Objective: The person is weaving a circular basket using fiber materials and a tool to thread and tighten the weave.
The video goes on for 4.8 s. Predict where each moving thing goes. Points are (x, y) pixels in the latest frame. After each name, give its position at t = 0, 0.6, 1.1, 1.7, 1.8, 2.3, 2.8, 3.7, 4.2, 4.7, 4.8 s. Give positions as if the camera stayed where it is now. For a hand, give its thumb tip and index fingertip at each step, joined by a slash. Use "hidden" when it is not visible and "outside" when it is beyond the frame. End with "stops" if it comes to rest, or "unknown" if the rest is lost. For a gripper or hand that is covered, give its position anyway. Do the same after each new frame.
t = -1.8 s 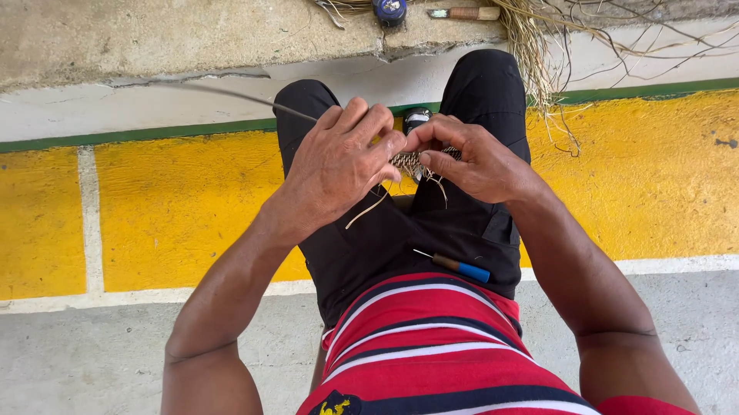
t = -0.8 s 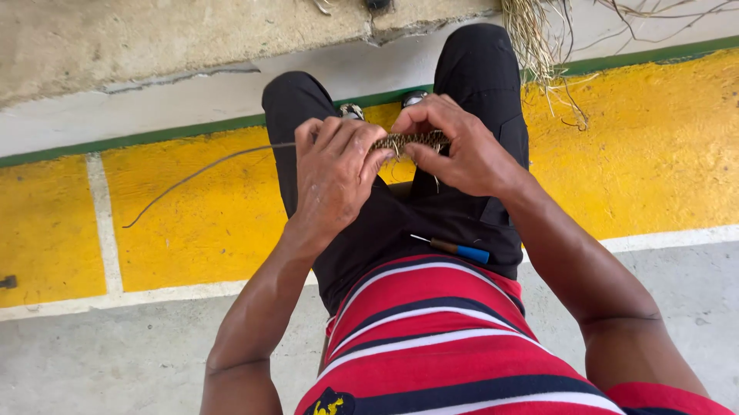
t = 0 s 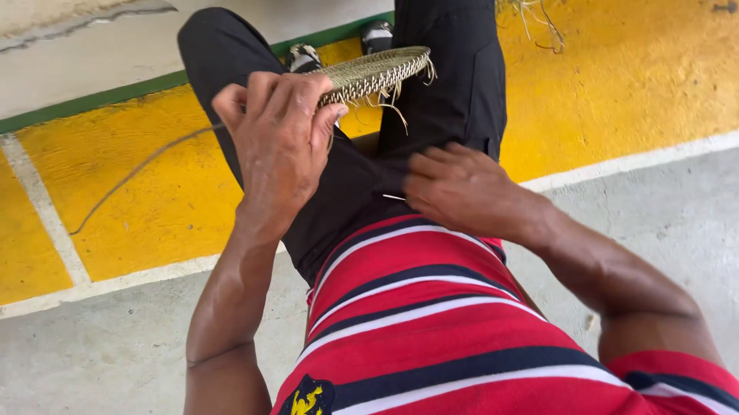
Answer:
round woven basket: (352, 76) (327, 97) (328, 98) (323, 93) (320, 92) (309, 100) (304, 83) (304, 78) (308, 77) (296, 65) (288, 49)
blue-handled awl: (398, 198) (416, 179) (408, 181) (403, 185) (402, 183) (390, 181) stops
left hand: (345, 105)/(328, 83) (369, 156)/(353, 136) (374, 165)/(362, 149) (375, 167)/(370, 157) (374, 167)/(370, 157) (366, 158)/(356, 145) (369, 181)/(358, 166) (373, 180)/(364, 160) (376, 175)/(367, 158) (367, 186)/(359, 149) (345, 141)/(340, 112)
right hand: (414, 208)/(415, 194) (412, 187)/(406, 159) (403, 188)/(398, 164) (400, 188)/(393, 165) (400, 188)/(394, 165) (432, 30)/(429, 31) outside unknown

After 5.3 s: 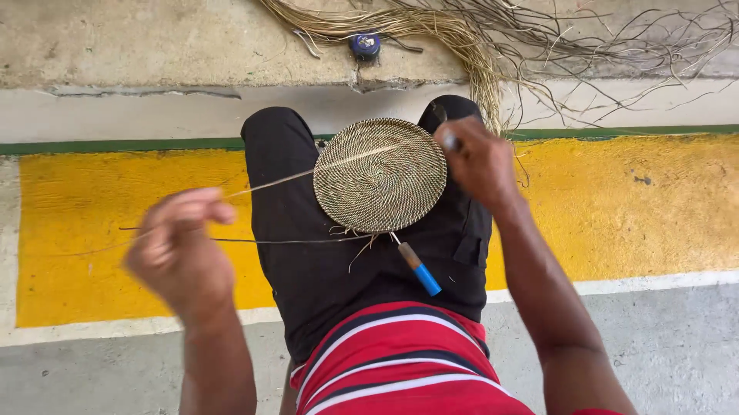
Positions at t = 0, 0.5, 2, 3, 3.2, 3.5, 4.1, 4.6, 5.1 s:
small wooden-handled knife: (453, 143) (418, 188) (425, 233) (426, 235) (427, 236) (427, 240) (445, 231) (457, 229) (455, 213)
pale fiber strand: (323, 168) (399, 122) (438, 202) (437, 203) (438, 206) (437, 211) (434, 236) (432, 248) (421, 228)
left hand: (200, 204)/(219, 204) (353, 219)/(358, 203) (397, 245)/(407, 264) (400, 249)/(413, 270) (400, 252)/(412, 272) (401, 253)/(411, 274) (404, 259)/(411, 280) (407, 267)/(412, 284) (404, 254)/(406, 263)
right hand: (444, 145)/(440, 137) (400, 182)/(389, 185) (425, 240)/(419, 221) (426, 244)/(420, 224) (428, 247)/(421, 229) (428, 251)/(422, 230) (440, 245)/(429, 215) (454, 235)/(443, 201) (429, 216)/(424, 209)

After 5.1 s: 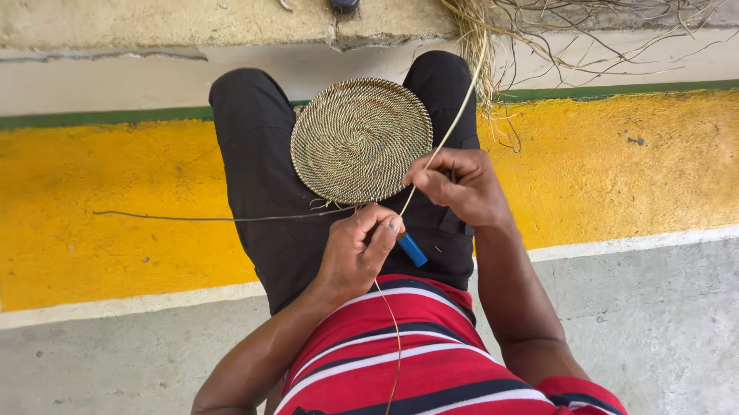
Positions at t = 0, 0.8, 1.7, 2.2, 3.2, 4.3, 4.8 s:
small wooden-handled knife: (448, 176) (565, 126) (471, 152) (414, 168) (415, 159) hidden (401, 182)
pale fiber strand: (411, 194) (406, 160) (243, 90) (327, 120) (392, 175) (319, 167) (316, 166)
left hand: (393, 222)/(396, 232) (241, 252)/(247, 260) (255, 122)/(264, 114) (251, 100)/(245, 99) (381, 175)/(391, 190) (382, 196)/(390, 211) (387, 187)/(385, 185)
right hand: (420, 181)/(415, 173) (593, 46)/(571, 67) (434, 121)/(425, 128) (386, 167)/(378, 175) (411, 168)/(399, 146) (483, 132)/(490, 118) (405, 185)/(399, 172)

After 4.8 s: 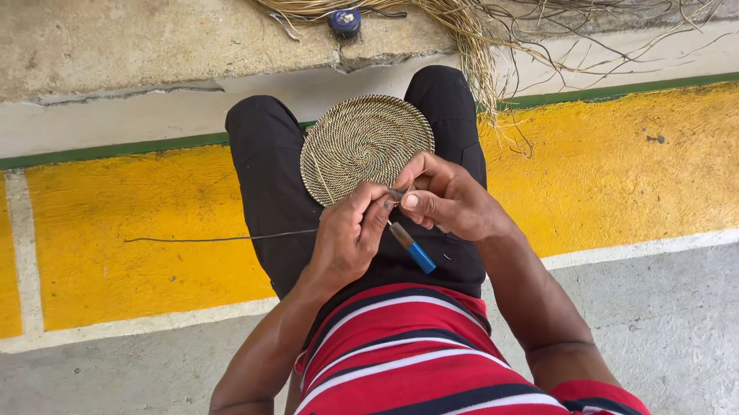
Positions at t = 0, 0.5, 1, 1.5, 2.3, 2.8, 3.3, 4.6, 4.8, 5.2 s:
round woven basket: (367, 150) (367, 150) (367, 150) (367, 150) (367, 150) (370, 139) (361, 145) (352, 171) (355, 171) (354, 180)
blue-handled awl: (411, 246) (411, 246) (411, 246) (411, 246) (411, 246) (401, 226) (414, 227) (420, 267) stops
small wooden-handled knife: (404, 194) (424, 147) (413, 165) (405, 46) hidden hidden hidden hidden hidden hidden
pale fiber strand: (323, 182) (312, 180) (316, 176) (342, 144) (373, 161) (391, 201) (358, 152) (406, 105) (415, 162) (434, 231)
left hand: (390, 199)/(389, 197) (372, 191)/(370, 187) (371, 192)/(366, 183) (327, 172)/(333, 166) (354, 167)/(356, 147) (378, 204)/(373, 195) (376, 197)/(387, 183) (364, 202)/(357, 183) (365, 214)/(360, 195) (344, 215)/(347, 199)
right hand: (408, 196)/(403, 184) (431, 154)/(427, 131) (418, 171)/(414, 156) (404, 48)/(402, 44) (393, 164)/(390, 171) (403, 216)/(408, 211) (414, 215)/(416, 212) (380, 200)/(385, 193) (382, 213)/(381, 205) (392, 217)/(388, 200)

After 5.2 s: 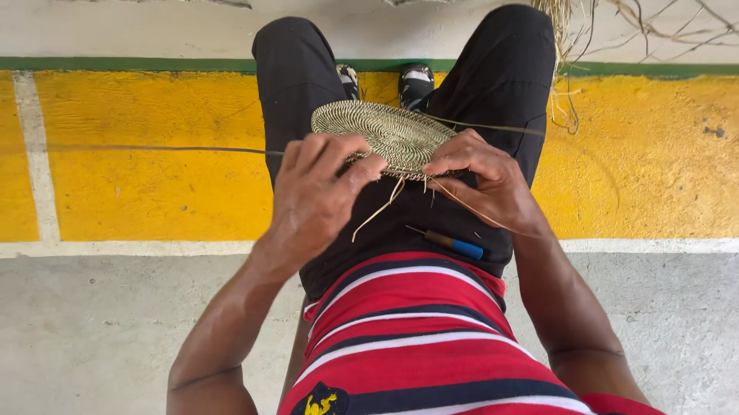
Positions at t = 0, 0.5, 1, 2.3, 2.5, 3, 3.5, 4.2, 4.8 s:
round woven basket: (390, 138) (412, 139) (426, 146) (382, 129) (376, 144) (387, 133) (390, 144) (384, 148) (392, 151)
pale fiber strand: (476, 211) (577, 160) (570, 143) (578, 172) (585, 167) (388, 89) (413, 125) (499, 224) (479, 234)
left hand: (377, 180)/(384, 163) (395, 172)/(391, 157) (402, 175)/(398, 160) (412, 183)/(415, 160) (413, 189)/(422, 167) (414, 187)/(422, 171) (417, 183)/(423, 165) (413, 179)/(423, 162) (406, 195)/(432, 182)
right hand: (429, 187)/(429, 168) (433, 176)/(438, 156) (433, 187)/(431, 169) (423, 156)/(415, 154) (431, 165)/(424, 163) (431, 91)/(419, 115) outside/(411, 7) (392, 76)/(401, 89) outside/(446, 25)

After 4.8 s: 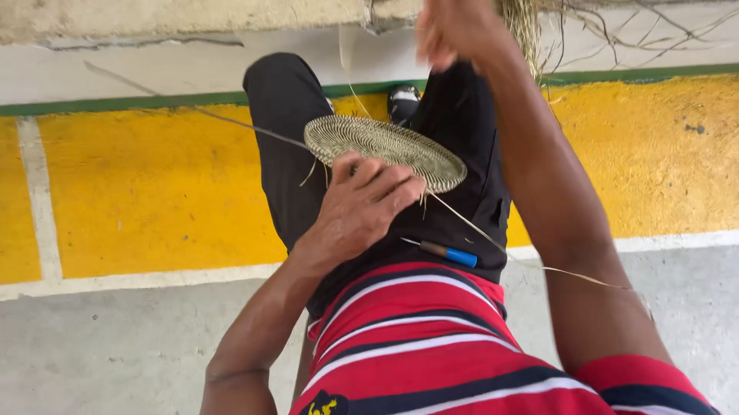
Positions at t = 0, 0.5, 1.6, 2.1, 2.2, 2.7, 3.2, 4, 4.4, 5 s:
round woven basket: (385, 150) (385, 134) (395, 134) (392, 133) (388, 135) (398, 147) (403, 144) (385, 154) (380, 151) (394, 158)
pale fiber strand: (473, 228) (482, 228) (394, 109) (413, 97) (420, 92) (463, 65) (472, 49) (481, 165) (410, 151) (371, 88)
left hand: (403, 198)/(425, 183) (408, 183)/(415, 166) (405, 183)/(415, 167) (407, 182)/(413, 164) (412, 179)/(411, 159) (425, 143)/(418, 130) (426, 142)/(419, 117) (392, 125)/(410, 105) (384, 113)/(414, 95) (400, 147)/(416, 126)
right hand: (429, 18)/(429, 45) (391, 121)/(390, 137) outside/(380, 4) unknown

